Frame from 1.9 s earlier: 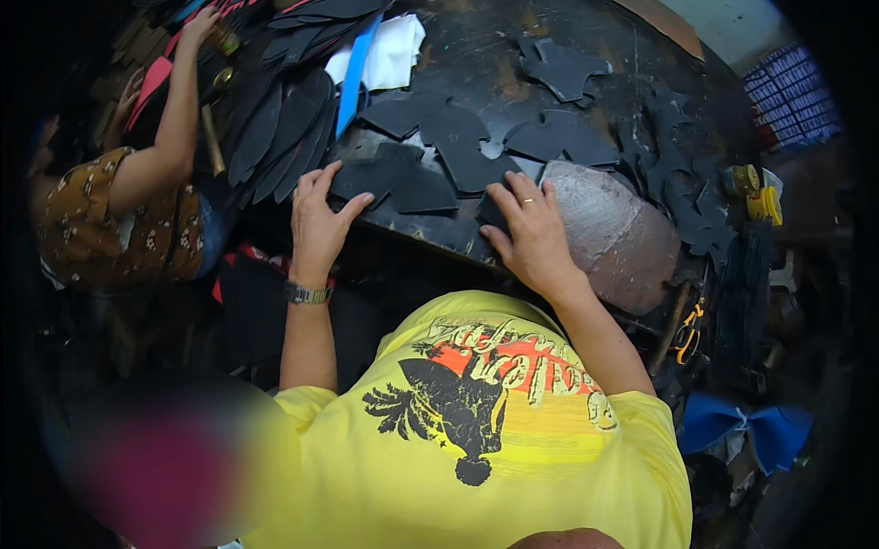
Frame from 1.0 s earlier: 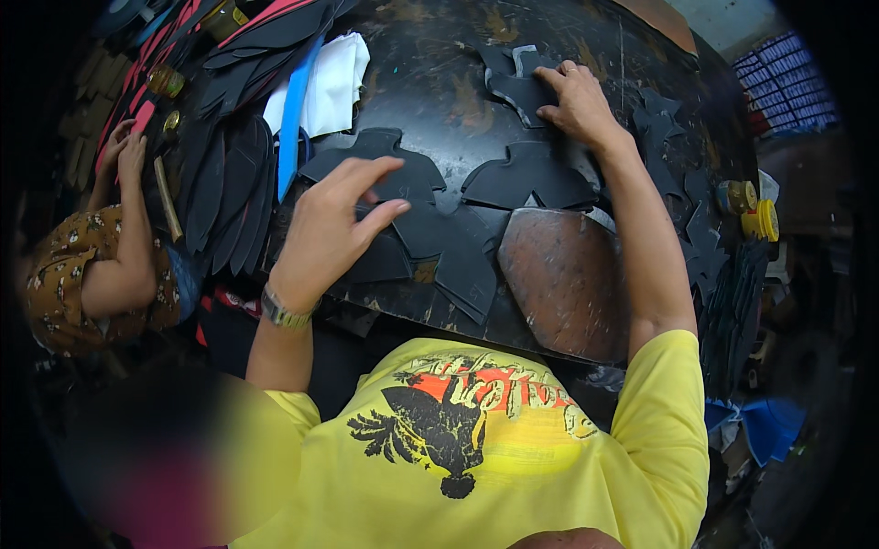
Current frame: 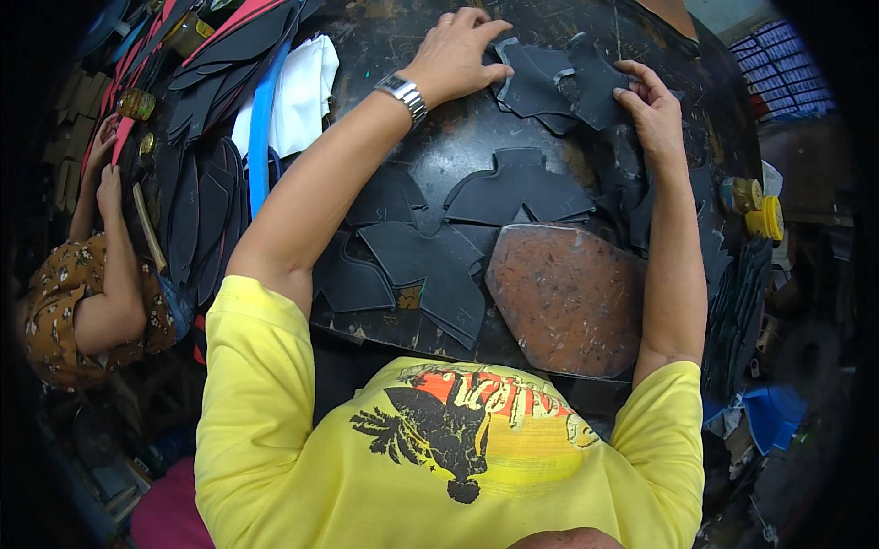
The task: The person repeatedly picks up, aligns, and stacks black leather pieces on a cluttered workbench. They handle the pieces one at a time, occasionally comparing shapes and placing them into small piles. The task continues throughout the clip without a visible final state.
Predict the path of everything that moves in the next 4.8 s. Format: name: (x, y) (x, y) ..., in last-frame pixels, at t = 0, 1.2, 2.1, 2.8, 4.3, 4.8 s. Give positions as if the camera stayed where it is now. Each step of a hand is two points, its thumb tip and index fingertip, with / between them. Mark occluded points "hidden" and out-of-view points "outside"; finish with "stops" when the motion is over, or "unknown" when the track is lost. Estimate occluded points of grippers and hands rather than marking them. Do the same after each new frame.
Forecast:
black leather side panel: (597, 85) (638, 292) (636, 303) stops
black leather side panel: (530, 82) (530, 82) (533, 87) (526, 106) (522, 113) (522, 113)
black leather side panel: (549, 63) (549, 63) (549, 63) (549, 63) (519, 48) (522, 54)
black leather side panel: hidden (477, 61) (483, 64) (456, 57) stops
left hand: (504, 70)/(502, 29) (444, 45)/(444, 32) (468, 70)/(462, 44) (436, 49)/(440, 30) stops
right hand: (615, 91)/(612, 66) (653, 302)/(654, 263) (566, 113)/(581, 91) (562, 117)/(561, 105) (570, 51)/(569, 47) (571, 57)/(571, 46)

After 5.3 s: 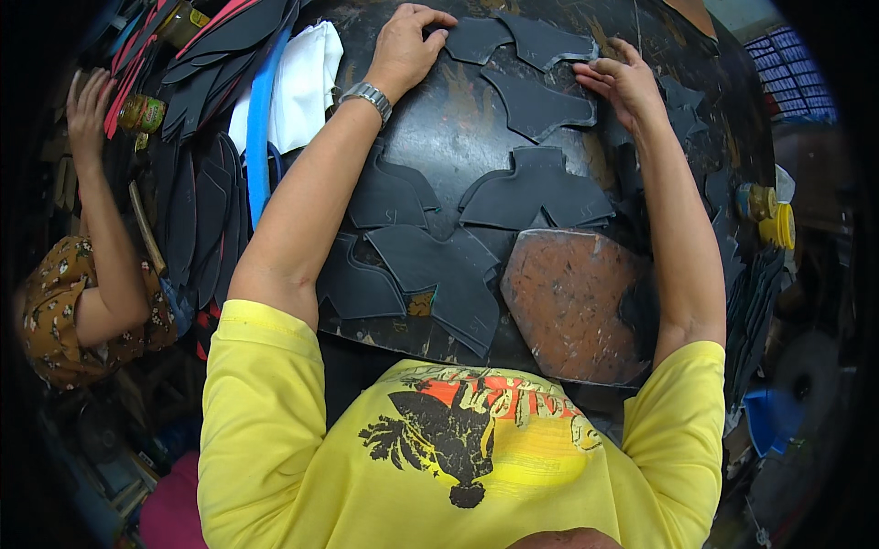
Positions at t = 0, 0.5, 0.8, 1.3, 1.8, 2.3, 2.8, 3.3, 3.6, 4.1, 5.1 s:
black leather side panel: (646, 307) (646, 307) (646, 307) (646, 307) (648, 305) (644, 307) (639, 306) (643, 308) (644, 306) (662, 298) (664, 313)
black leather side panel: (626, 309) (626, 309) (626, 309) (626, 303) (625, 297) (623, 291) (618, 292) (610, 302) (616, 302) (628, 303) (630, 315)
black leather side panel: (538, 106) (538, 99) (571, 167) (538, 274) (542, 273) (542, 270) (541, 273) (545, 278) (546, 286) stops
wing-shaped black leather piece: (357, 281) (357, 281) (357, 281) (357, 281) (357, 281) (357, 281) (357, 281) (357, 281) (357, 281) (357, 281) (332, 272)
left hand: (439, 33)/(445, 24) (435, 30)/(442, 19) (438, 28)/(449, 14) (421, 13)/outside (530, 313)/(557, 276) (525, 314)/(550, 275) (525, 314)/(548, 275) (532, 321)/(556, 280) (508, 328)/(523, 308) (303, 280)/(301, 265) (325, 297)/(273, 248)
right hand: (590, 58)/(604, 39) (584, 104)/(581, 65) (651, 172)/(647, 127) (606, 303)/(626, 275) (626, 338)/(658, 293) (621, 335)/(653, 296) (621, 333)/(656, 292) (637, 326)/(665, 289) (662, 316)/(676, 289) (656, 307)/(670, 272) (499, 345)/(488, 323)

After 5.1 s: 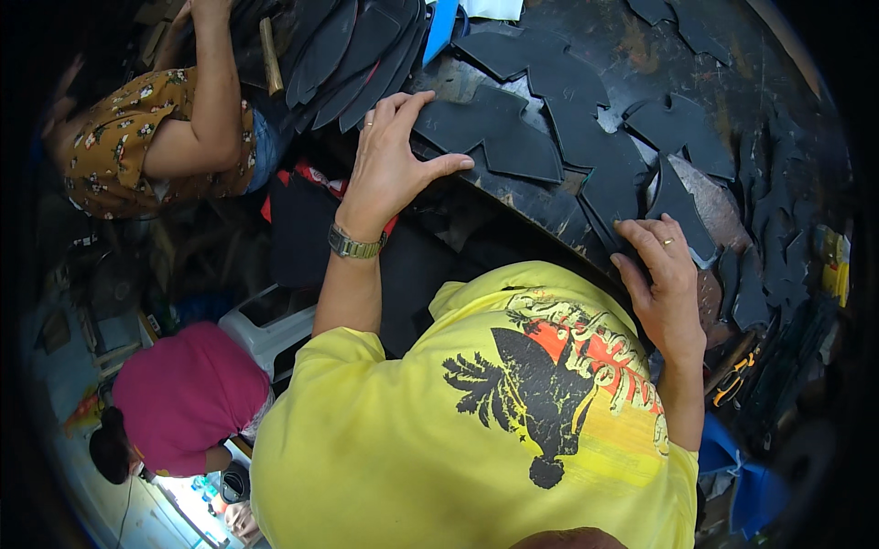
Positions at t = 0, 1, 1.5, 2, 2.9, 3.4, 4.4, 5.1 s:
wing-shaped black leather piece: (488, 130) (487, 129) (487, 129) (487, 129) (487, 129) (487, 129) (485, 130) (672, 224)
stack of wing-shaped black leather pieces: (533, 65) (545, 63) (541, 53) (543, 46) (545, 41) (549, 43) (550, 52) (550, 52)
left hand: (462, 158)/(429, 93) (512, 71)/(516, 19) (509, 55)/outside (512, 50)/outside (507, 37)/(524, 1) (507, 36)/(521, 4) (460, 135)/(443, 102) (666, 175)/(668, 188)
right hand: (624, 256)/(625, 226) (608, 293)/(612, 273) (571, 300)/(575, 277) (568, 296)/(572, 272) (679, 285)/(691, 260) (677, 275)/(686, 253) (646, 258)/(653, 244) (682, 288)/(727, 231)

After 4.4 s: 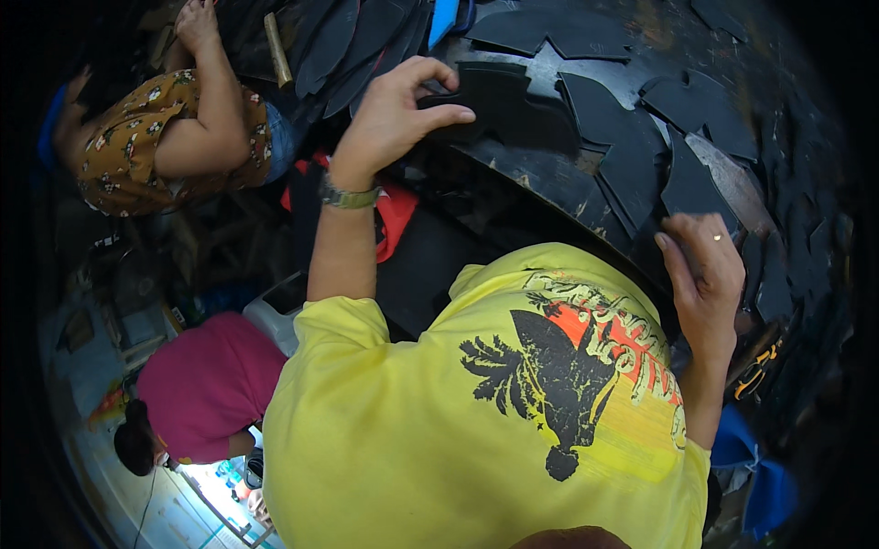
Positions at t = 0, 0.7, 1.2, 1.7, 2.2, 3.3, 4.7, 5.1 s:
wing-shaped black leather piece: (497, 110) (696, 206) (663, 333) (695, 335) (704, 295) (708, 268) (687, 254) (680, 250)
wing-shaped black leather piece: hidden (690, 198) (693, 48) (668, 45) stops
left hand: (471, 116)/(452, 84) (684, 152)/(688, 167) (673, 32)/(671, 19) (661, 334)/(678, 314) (694, 282)/(712, 260) (694, 247)/(710, 217) (659, 256)/(676, 248) (661, 236)/(684, 218)
right hand: (667, 240)/(673, 226) (704, 274)/(750, 214) (663, 384)/(706, 333) (701, 348)/(714, 339) (727, 277)/(734, 264) (731, 249)/(737, 252) (710, 255)/(717, 242) (672, 273)/(695, 238)

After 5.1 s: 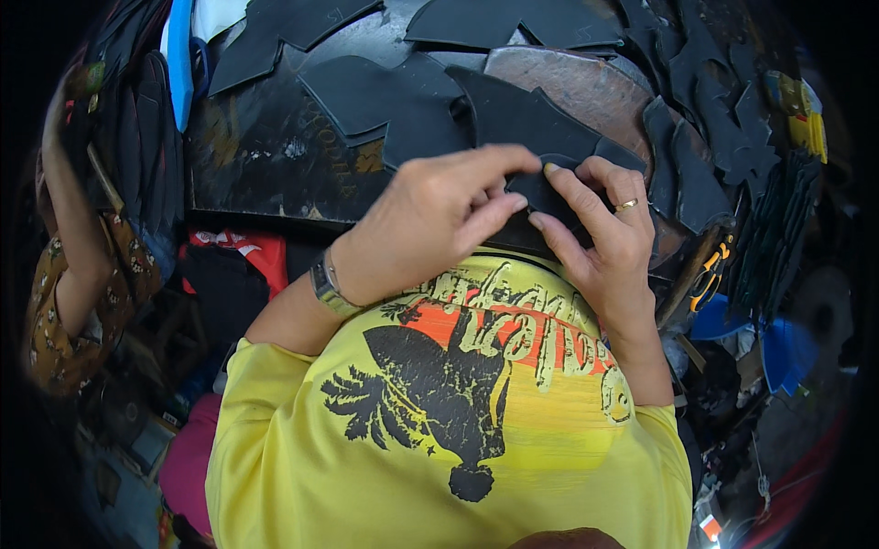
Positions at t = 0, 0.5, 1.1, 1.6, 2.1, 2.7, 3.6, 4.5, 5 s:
black leather side panel: (698, 181) (698, 181) (698, 181) (698, 181) (710, 155) (685, 127) (688, 140) stops
black leather side panel: (661, 148) (661, 148) (661, 148) (661, 148) (661, 148) (617, 196) (638, 202) (625, 184) (621, 183)
black leather side panel: (522, 117) (521, 125) (530, 126) (539, 118) (578, 144) hidden hidden (359, 189) hidden
wing-shaped black leather piece: (543, 195) (532, 202) (525, 196) (606, 198) (616, 209) (550, 279) (568, 262) (552, 219) (549, 217)
left hand: (505, 193)/(527, 160) (492, 155)/(498, 88) (499, 176)/(510, 92) (511, 167)/(527, 79) (580, 182)/(612, 139) (535, 248)/(528, 219) (564, 236)/(578, 191) (548, 174)/(567, 124) (538, 176)/(558, 131)
right hand: (546, 222)/(557, 174) (559, 208)/(559, 172) (543, 217)/(545, 177) (679, 201)/(713, 160) (723, 183)/(746, 162) (658, 170)/(671, 146) (608, 275)/(625, 273) (606, 221)/(614, 227) (599, 218)/(609, 225)

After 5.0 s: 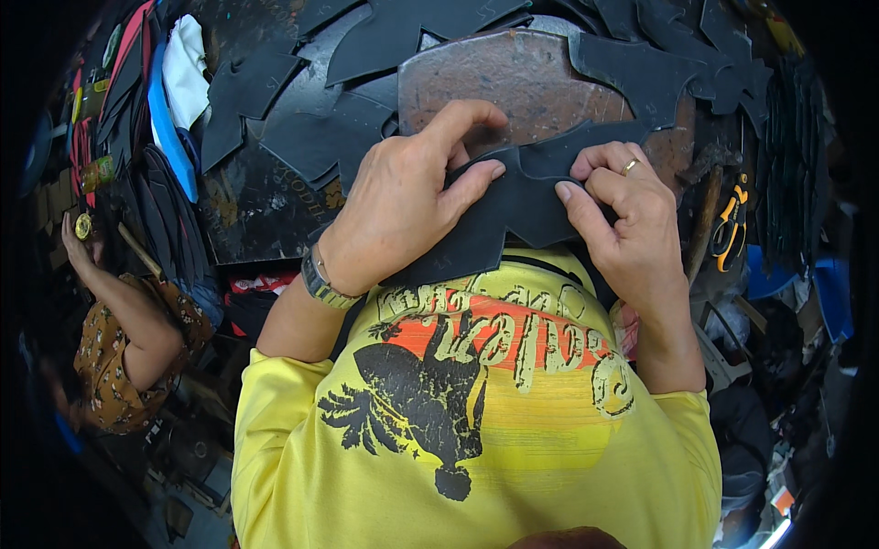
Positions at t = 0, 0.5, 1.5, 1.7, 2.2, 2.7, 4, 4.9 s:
black leather side panel: (574, 148) (572, 149) (572, 151) (571, 150) (562, 153) (562, 154) (644, 124) (622, 84)
black leather side panel: hidden hidden hidden hidden hidden (349, 238) (396, 241) (406, 258)
wing-shaped black leather piece: (501, 206) (504, 214) (502, 222) (500, 222) (498, 219) (521, 223) (533, 214) (530, 215)
left hand: (489, 167)/(494, 117) (495, 175)/(499, 127) (489, 177)/(495, 127) (492, 173)/(498, 125) (492, 174)/(501, 126) (484, 229)/(518, 185) (540, 188)/(626, 146) (544, 182)/(616, 115)
right hand: (567, 192)/(584, 196) (568, 192)/(583, 194) (565, 199)/(578, 196) (567, 198)/(580, 198) (561, 197)/(575, 197) (559, 196)/(578, 193) (596, 207)/(622, 211) (604, 195)/(612, 206)

